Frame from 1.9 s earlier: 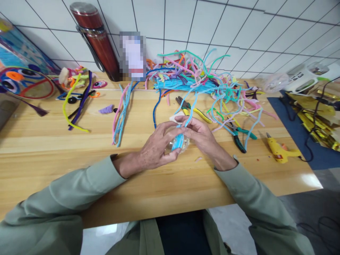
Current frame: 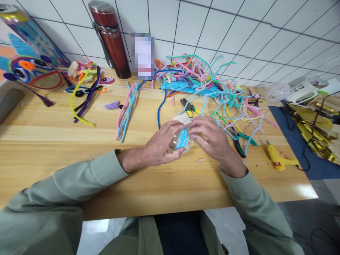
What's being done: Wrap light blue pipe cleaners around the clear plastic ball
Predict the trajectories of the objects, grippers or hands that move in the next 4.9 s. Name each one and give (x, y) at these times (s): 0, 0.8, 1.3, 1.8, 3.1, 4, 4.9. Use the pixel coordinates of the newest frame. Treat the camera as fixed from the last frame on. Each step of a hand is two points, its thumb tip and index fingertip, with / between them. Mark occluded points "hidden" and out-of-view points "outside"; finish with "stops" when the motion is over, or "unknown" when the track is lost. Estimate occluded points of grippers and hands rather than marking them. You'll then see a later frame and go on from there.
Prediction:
light blue pipe cleaner: (187, 108) (194, 114) (193, 116) (192, 117) (192, 114) (190, 115) (191, 117)
left hand: (182, 150)/(188, 128) (182, 150)/(192, 131) (180, 148)/(193, 135) (180, 146)/(187, 133) (179, 144)/(187, 130) stops
right hand: (190, 134)/(186, 136) (189, 133)/(186, 134) (187, 131)/(186, 127) (191, 139)/(188, 137) (195, 140)/(190, 133) (284, 162)/(274, 155) unknown

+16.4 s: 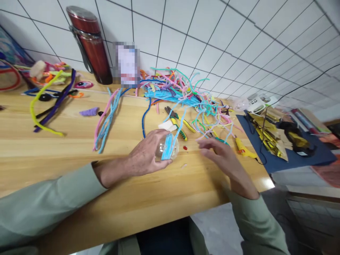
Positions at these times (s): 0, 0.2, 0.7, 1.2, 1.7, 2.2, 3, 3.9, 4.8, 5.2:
light blue pipe cleaner: (181, 124) (180, 124) (184, 124) (183, 124) (183, 124) (180, 123) (173, 122) (179, 123) stops
left hand: (169, 158)/(172, 133) (170, 160)/(174, 134) (170, 160)/(174, 137) (170, 160)/(174, 137) (169, 160)/(176, 147) (170, 160)/(176, 148) (169, 157)/(174, 144) (169, 159)/(176, 140) stops
right hand: (203, 148)/(201, 144) (176, 141)/(175, 139) (172, 139)/(176, 139) (171, 139)/(174, 138) (172, 139)/(174, 138) (173, 137)/(173, 136) (174, 133)/(173, 136) (174, 137)/(172, 138) (171, 141)/(171, 137) (171, 143)/(171, 137)

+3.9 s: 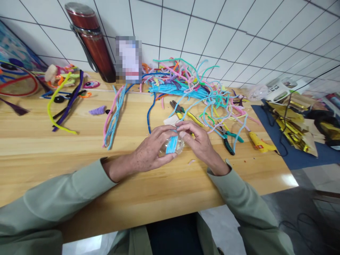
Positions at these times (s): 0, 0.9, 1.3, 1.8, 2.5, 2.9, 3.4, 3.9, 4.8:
left hand: (175, 155)/(181, 135) (175, 154)/(180, 136) (175, 154)/(180, 136) (176, 154)/(180, 135) (176, 155)/(180, 136) (176, 155)/(180, 136) (173, 152)/(180, 136) (172, 151)/(178, 136) (172, 149)/(175, 131)
right hand: (179, 133)/(176, 133) (176, 136)/(176, 132) (176, 138)/(176, 133) (175, 138)/(175, 133) (172, 139)/(175, 134) (175, 139)/(175, 134) stops

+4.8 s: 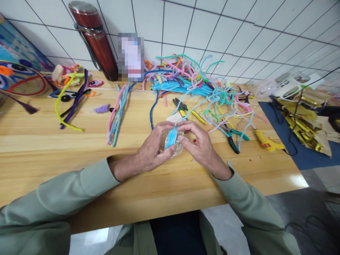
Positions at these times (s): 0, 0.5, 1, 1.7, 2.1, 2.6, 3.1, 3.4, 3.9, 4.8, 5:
clear plastic ball with blue wrapping: (173, 140) (173, 143) (174, 141) (175, 143) (175, 143) (176, 144) (175, 144) (174, 145) (174, 142) (173, 148) (173, 148)
light blue pipe cleaner: (189, 113) (188, 114) (190, 115) (194, 118) (195, 118) (190, 117) (188, 116) (188, 116) (187, 119) (189, 122) (193, 125)
left hand: (175, 147)/(177, 129) (178, 144)/(179, 130) (178, 149)/(181, 130) (179, 153)/(180, 132) (180, 153)/(180, 132) (180, 154)/(182, 133) (180, 153)/(183, 134) (178, 147)/(177, 131) (178, 149)/(179, 131) (175, 148)/(175, 137) (175, 148)/(175, 137)
right hand: (178, 136)/(176, 133) (179, 137)/(177, 135) (182, 136)/(179, 137) (184, 133)/(185, 135) (186, 135)/(187, 136) (184, 134)/(183, 134) (180, 135)/(181, 133) (179, 137)/(181, 134) (180, 134)/(180, 131) (177, 140)/(176, 134) (177, 140)/(180, 138)

